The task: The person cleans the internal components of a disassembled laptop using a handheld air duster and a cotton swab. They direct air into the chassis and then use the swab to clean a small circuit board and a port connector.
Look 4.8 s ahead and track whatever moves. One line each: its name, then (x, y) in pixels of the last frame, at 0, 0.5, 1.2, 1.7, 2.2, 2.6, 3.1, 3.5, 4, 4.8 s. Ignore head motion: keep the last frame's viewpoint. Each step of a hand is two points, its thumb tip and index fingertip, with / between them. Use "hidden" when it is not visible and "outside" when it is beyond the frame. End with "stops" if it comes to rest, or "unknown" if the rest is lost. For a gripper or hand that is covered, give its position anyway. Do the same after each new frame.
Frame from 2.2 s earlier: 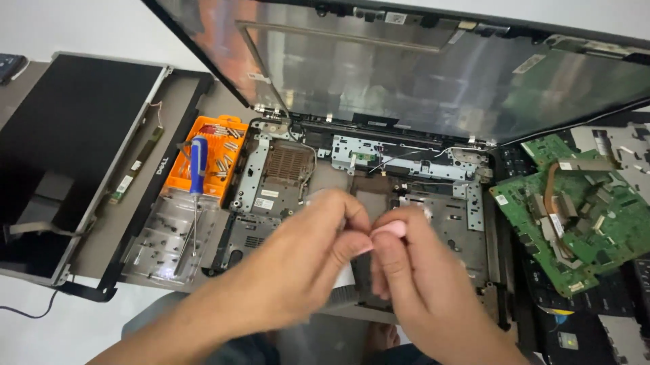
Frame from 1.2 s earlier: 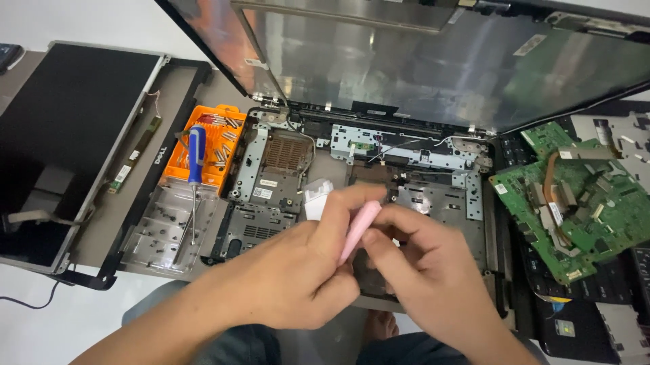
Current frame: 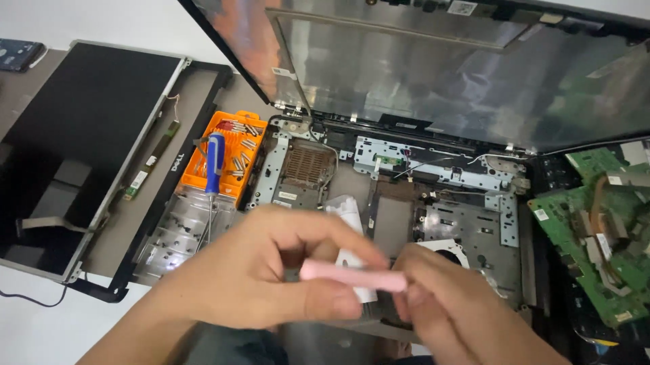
pink cleaning pen: (353, 276) (342, 218) (329, 110) (321, 111) (314, 114) (318, 119) (322, 124) (322, 132) (325, 136) (328, 131)
left hand: (357, 309)/(387, 266) (335, 207)/(357, 215) (338, 108)/(330, 119) (330, 108)/(310, 123) (319, 104)/(318, 124) (322, 110)/(322, 128) (318, 114)/(323, 129) (319, 139)/(325, 131) (323, 138)/(331, 139) (326, 133)/(327, 134)
right hand: (406, 284)/(403, 318) (401, 283)/(382, 285) (383, 333)/(387, 319) (402, 315)/(381, 316) (396, 316)/(377, 305) (391, 322)/(374, 302) (387, 321)/(372, 291) (388, 325)/(375, 287) (387, 320)/(376, 283) (384, 322)/(374, 280)

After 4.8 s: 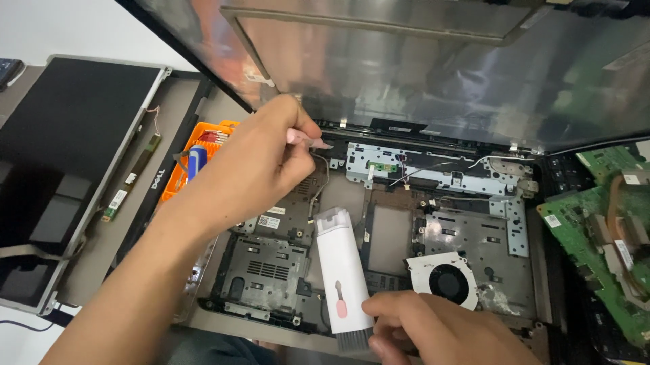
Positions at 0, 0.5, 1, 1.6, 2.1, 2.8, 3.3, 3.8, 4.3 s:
pink cleaning pen: (303, 140) (299, 150) (290, 137) (282, 136) (293, 141) (295, 141) (426, 164) (425, 157) (425, 164)
left hand: (300, 142)/(303, 144) (314, 159)/(314, 157) (307, 141)/(296, 128) (298, 145)/(292, 133) (311, 145)/(302, 141) (311, 141)/(302, 132) (446, 170)/(444, 161) (443, 162)/(440, 154) (438, 172)/(440, 169)
right hand: (377, 351)/(366, 302) (379, 347)/(368, 307) (379, 347)/(366, 304) (375, 346)/(365, 301) (372, 352)/(362, 308) (370, 352)/(364, 321) outside outside outside

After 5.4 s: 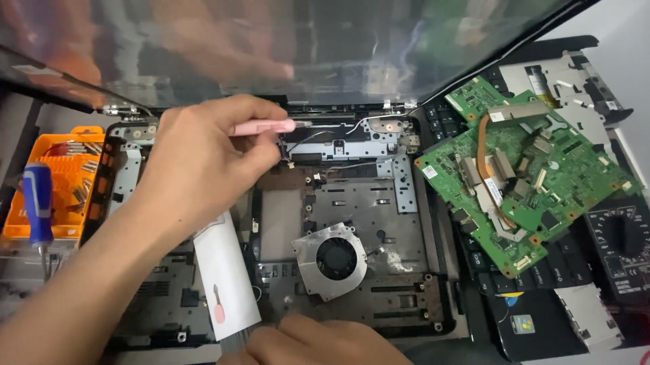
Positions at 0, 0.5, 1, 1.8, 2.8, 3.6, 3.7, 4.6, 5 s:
pink cleaning pen: (263, 127) (265, 132) (271, 132) (277, 130) (279, 138) (282, 137) (281, 137) (277, 129) (276, 125)
left hand: (268, 138)/(289, 125) (264, 144)/(289, 133) (267, 140)/(293, 133) (278, 137)/(300, 135) (276, 138)/(287, 136) (283, 136)/(290, 148) (287, 136)/(295, 144) (282, 141)/(299, 142) (287, 134)/(296, 131)

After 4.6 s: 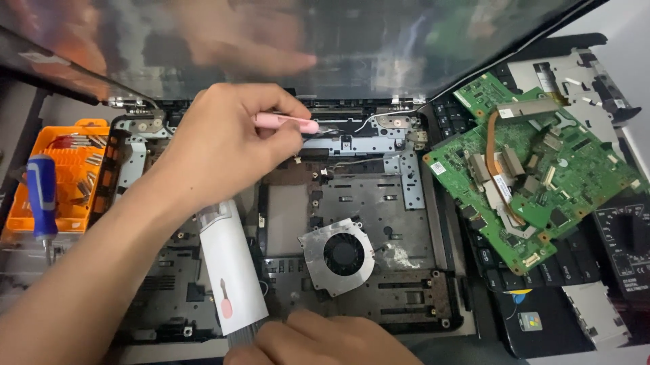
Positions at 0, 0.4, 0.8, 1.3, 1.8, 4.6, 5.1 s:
pink cleaning pen: (287, 123) (287, 118) (279, 121) (268, 119) (268, 133) outside outside
left hand: (293, 134)/(310, 136) (298, 128)/(307, 125) (302, 124)/(300, 121) (290, 127)/(285, 128) (285, 139)/(295, 127) outside outside

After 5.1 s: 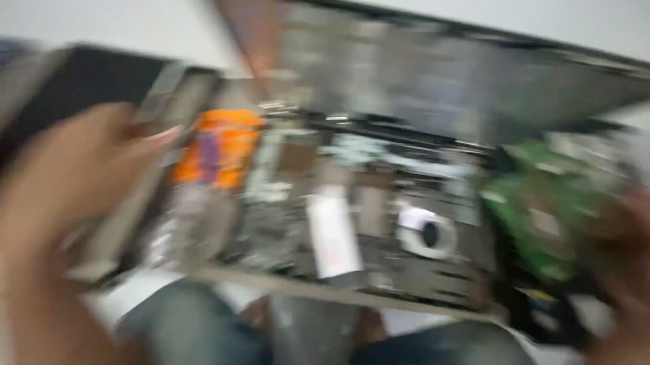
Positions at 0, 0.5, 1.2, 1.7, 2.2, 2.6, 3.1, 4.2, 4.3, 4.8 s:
pink cleaning pen: (157, 140) (405, 255) (412, 244) (405, 244) (399, 251) (386, 251) (400, 241) (421, 225) (437, 237) (418, 254)
small green circuit board with ports: hidden (481, 252) (469, 253) (475, 248) (473, 248) (476, 246) (471, 246) (479, 227) stops
left hand: (179, 134)/(151, 164) (415, 260)/(431, 221) (416, 238)/(436, 229) (414, 246)/(429, 221) (420, 236)/(427, 224) (409, 239)/(413, 214) (425, 218)/(425, 212) (443, 239)/(459, 208) (444, 232)/(464, 211) (415, 233)/(429, 214)
right hand: (619, 203)/(633, 214) (511, 221)/(485, 212) (489, 221)/(466, 208) (503, 216)/(480, 206) (501, 221)/(483, 200) (496, 219)/(481, 200) (496, 218)/(489, 194) (484, 224)/(494, 201) (486, 224)/(496, 202) (501, 217)/(503, 193)

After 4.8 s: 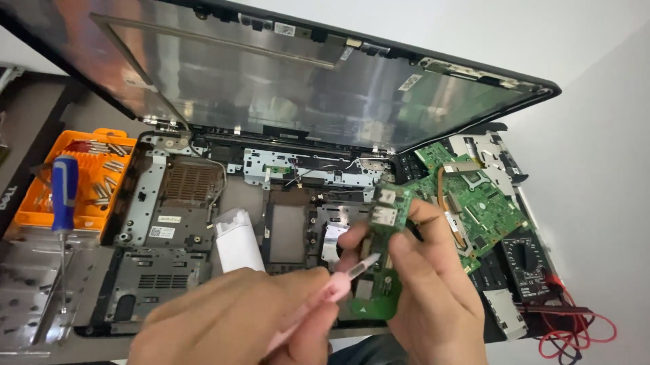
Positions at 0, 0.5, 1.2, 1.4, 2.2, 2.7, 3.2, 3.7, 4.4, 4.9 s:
pink cleaning pen: (313, 306) (292, 305) (307, 313) (312, 312) (329, 339) (320, 334) (314, 324) (307, 309) (346, 304) (344, 304)
small green circuit board with ports: (382, 251) (389, 257) (373, 258) (370, 257) (378, 256) (391, 249) (386, 246) (386, 246) (363, 271) (353, 278)
left hand: (307, 280)/(323, 253) (307, 288)/(321, 250) (303, 284)/(320, 282) (306, 289)/(314, 291) (331, 320)/(344, 314) (312, 319)/(314, 340) (322, 311)/(329, 314) (327, 304)/(325, 304) (334, 314)/(335, 322) (331, 308)/(335, 331)
right hand: (395, 247)/(395, 218) (401, 232)/(374, 213) (387, 237)/(372, 216) (382, 240)/(375, 214) (391, 234)/(370, 216) (405, 228)/(392, 208) (402, 228)/(396, 204) (400, 227)/(393, 205) (385, 238)/(355, 220) (365, 244)/(333, 234)

